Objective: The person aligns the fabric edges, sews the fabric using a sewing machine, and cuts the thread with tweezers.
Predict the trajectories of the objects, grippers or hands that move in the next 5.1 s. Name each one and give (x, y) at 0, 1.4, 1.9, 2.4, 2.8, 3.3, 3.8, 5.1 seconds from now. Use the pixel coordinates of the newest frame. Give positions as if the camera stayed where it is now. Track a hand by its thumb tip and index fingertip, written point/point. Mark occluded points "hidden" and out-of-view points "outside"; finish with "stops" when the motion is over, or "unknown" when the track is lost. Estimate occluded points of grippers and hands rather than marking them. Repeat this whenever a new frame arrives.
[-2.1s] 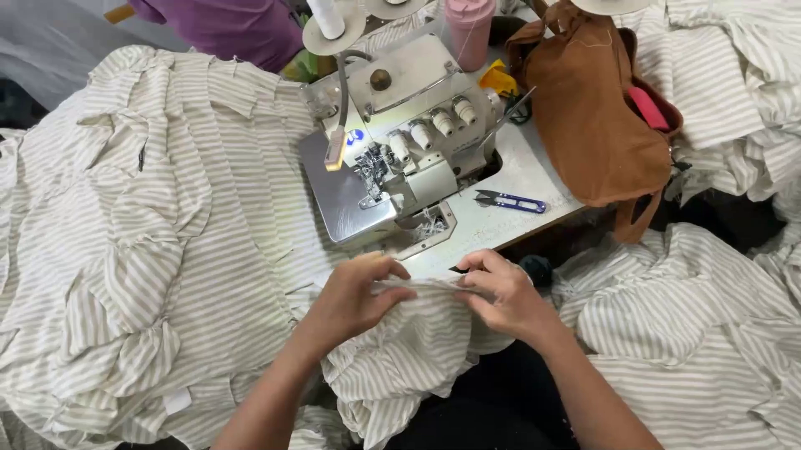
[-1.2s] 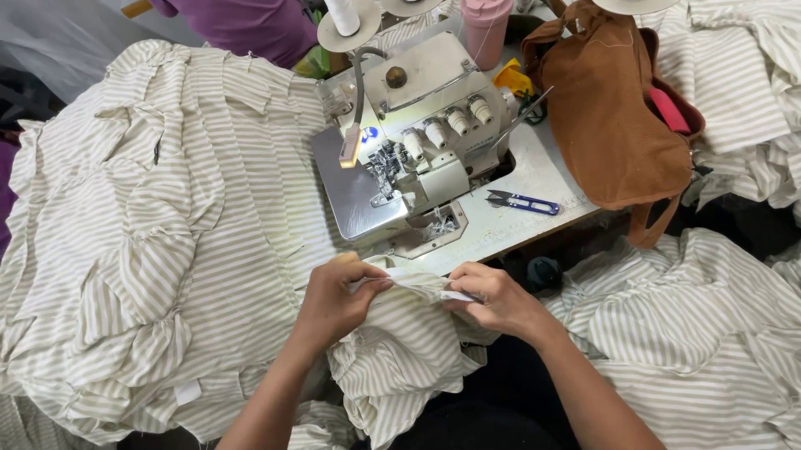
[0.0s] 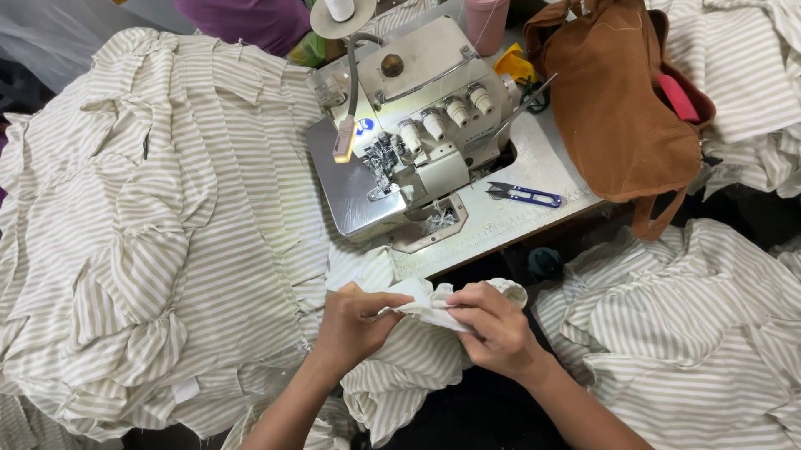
beige and white striped garment: (407, 344) (393, 343) (390, 346) (391, 340) (390, 337) (391, 340) stops
left hand: (398, 309)/(411, 304) (352, 311)/(354, 316) (368, 302)/(362, 300) (379, 326)/(365, 321) (378, 347)/(378, 342) (375, 350)/(372, 342) (371, 349)/(368, 342) (351, 376)/(360, 393)
right hand: (454, 314)/(453, 314) (420, 279)/(419, 267) (414, 324)/(411, 280) (438, 293)/(435, 289) (462, 318)/(461, 316) (468, 325)/(475, 300) (485, 307)/(469, 313) (504, 334)/(494, 342)

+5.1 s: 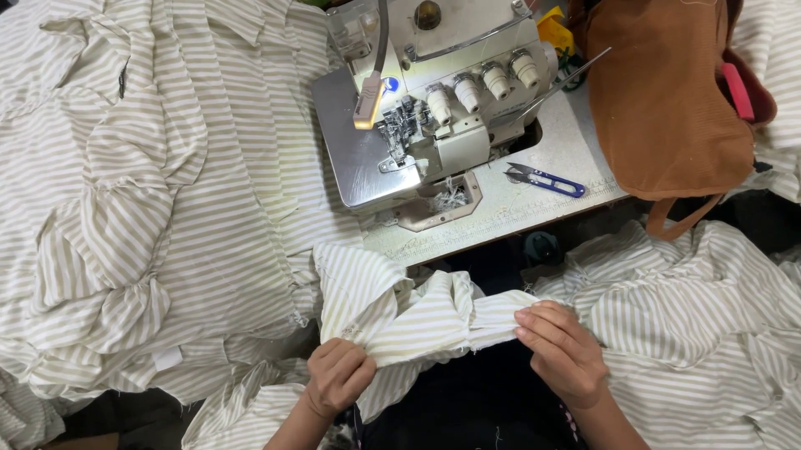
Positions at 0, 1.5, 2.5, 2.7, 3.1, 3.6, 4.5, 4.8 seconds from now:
beige and white striped garment: (407, 323) (415, 322) (400, 327) (391, 329) (387, 326) (378, 294) (378, 273) (375, 273)
left hand: (362, 350)/(369, 367) (345, 326)/(354, 327) (351, 328)/(348, 325) (336, 321)/(330, 321) (291, 295)/(290, 303) (317, 177)/(311, 178) (362, 299)/(368, 283) (374, 336)/(352, 311)
right hand: (529, 321)/(518, 328) (511, 350)/(507, 347) (537, 285)/(524, 295) (517, 286)/(509, 294) (487, 281)/(484, 282) (412, 294)/(403, 288) (373, 322)/(360, 315) (365, 318)/(354, 309)

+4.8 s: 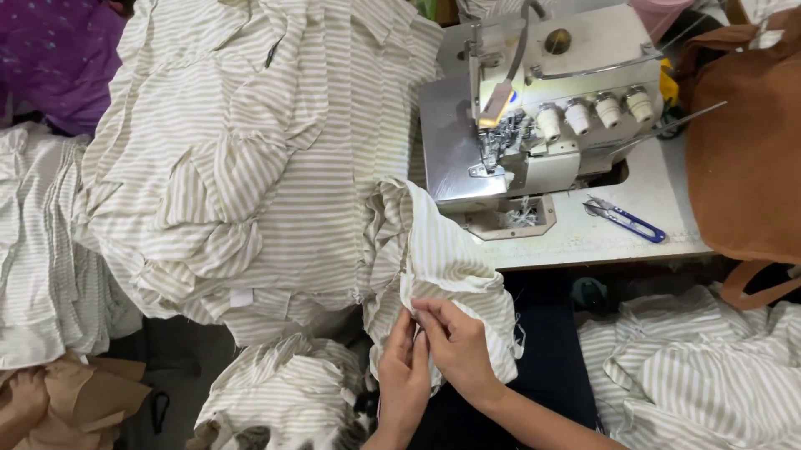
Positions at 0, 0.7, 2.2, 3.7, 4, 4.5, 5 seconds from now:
beige and white striped garment: (438, 278) (428, 314) (418, 313) (421, 312) (421, 312) (421, 317) (427, 318)
left hand: (424, 336)/(406, 308) (377, 312)/(373, 306) (352, 322)/(366, 332) (367, 342)/(376, 353) (366, 339)/(377, 349) (366, 308)/(373, 318) (381, 293)/(386, 294)
right hand: (422, 316)/(413, 305) (430, 261)/(406, 267) (433, 325)/(458, 319) (471, 320)/(483, 328) (466, 318)/(481, 324) (449, 304)/(451, 304) (451, 309)/(455, 307)

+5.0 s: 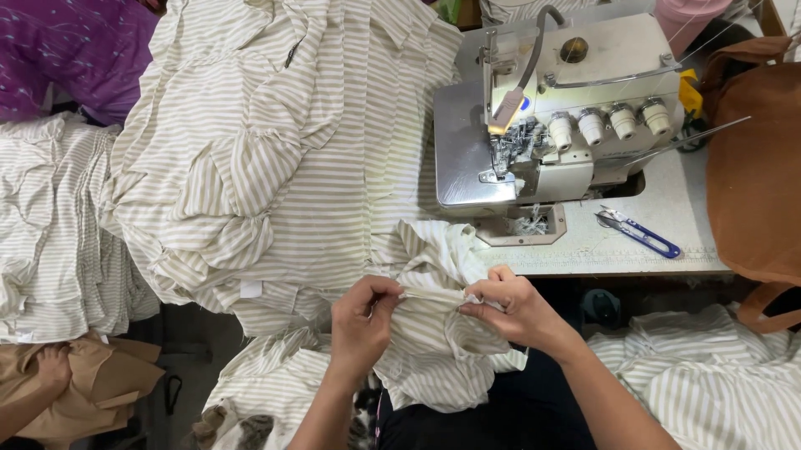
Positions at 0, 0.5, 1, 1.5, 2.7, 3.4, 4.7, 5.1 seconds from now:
beige and white striped garment: (438, 319) (439, 320) (447, 313) (461, 301) (498, 315) (470, 317) (476, 292) (468, 300)
left hand: (394, 292)/(400, 293) (413, 290)/(410, 286) (425, 297)/(417, 293) (539, 369)/(537, 367) (491, 248)/(499, 251) (414, 223)/(421, 227) (462, 195)/(461, 195) (447, 226)/(441, 243)
right hand: (463, 312)/(467, 310) (469, 305)/(479, 306) (488, 288)/(502, 263) (533, 359)/(520, 367) (624, 345)/(619, 323) (568, 305)/(559, 301) (531, 215)/(518, 214) (521, 227)/(514, 233)

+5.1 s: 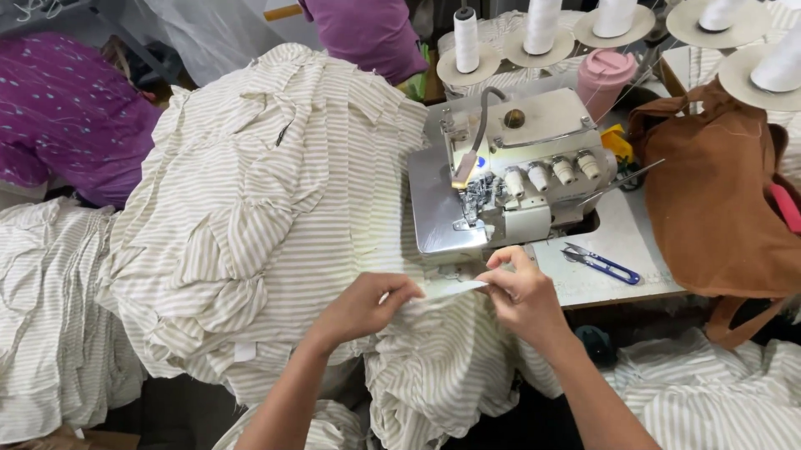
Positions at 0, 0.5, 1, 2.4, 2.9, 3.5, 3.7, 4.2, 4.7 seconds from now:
beige and white striped garment: (444, 356) (456, 359) (457, 359) (435, 326) (457, 308) (457, 306) (460, 308) (450, 306) (441, 302)
left hand: (417, 288)/(414, 304) (441, 301)/(430, 305) (431, 300)/(436, 295) (423, 207)/(425, 209) (462, 179)/(458, 175) (464, 173)/(462, 167) (467, 171)/(465, 167) (419, 284)/(390, 252) (387, 236)/(398, 216)
right hand: (486, 283)/(481, 289) (518, 283)/(509, 286) (536, 286)/(525, 288) (478, 296)/(471, 307) (498, 255)/(507, 265) (495, 260)/(503, 268) (498, 258)/(505, 266) (494, 277)/(501, 280) (497, 274)/(502, 275)

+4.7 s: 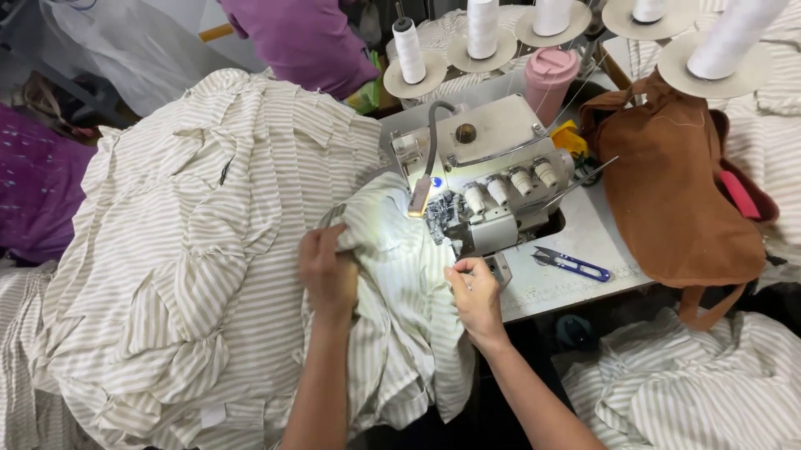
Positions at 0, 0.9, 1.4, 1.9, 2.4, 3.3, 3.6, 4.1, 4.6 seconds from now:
beige and white striped garment: (398, 306) (394, 291) (405, 295) (389, 288) (383, 274) (375, 270) stops
left hand: (335, 248)/(342, 226) (424, 278)/(438, 264) (395, 294)/(377, 262) (308, 282)/(311, 272) (318, 226)/(318, 211) (444, 316)/(446, 306) (442, 311)/(446, 305) (438, 316)/(444, 310) (446, 322)/(448, 311)
right hand: (450, 271)/(455, 271) (449, 275)/(454, 276) (475, 281)/(476, 283) (461, 303)/(462, 297) (446, 307)/(448, 297) (451, 323)/(448, 306) (450, 322)/(449, 302) (451, 317)/(447, 305) (455, 315)/(449, 306)

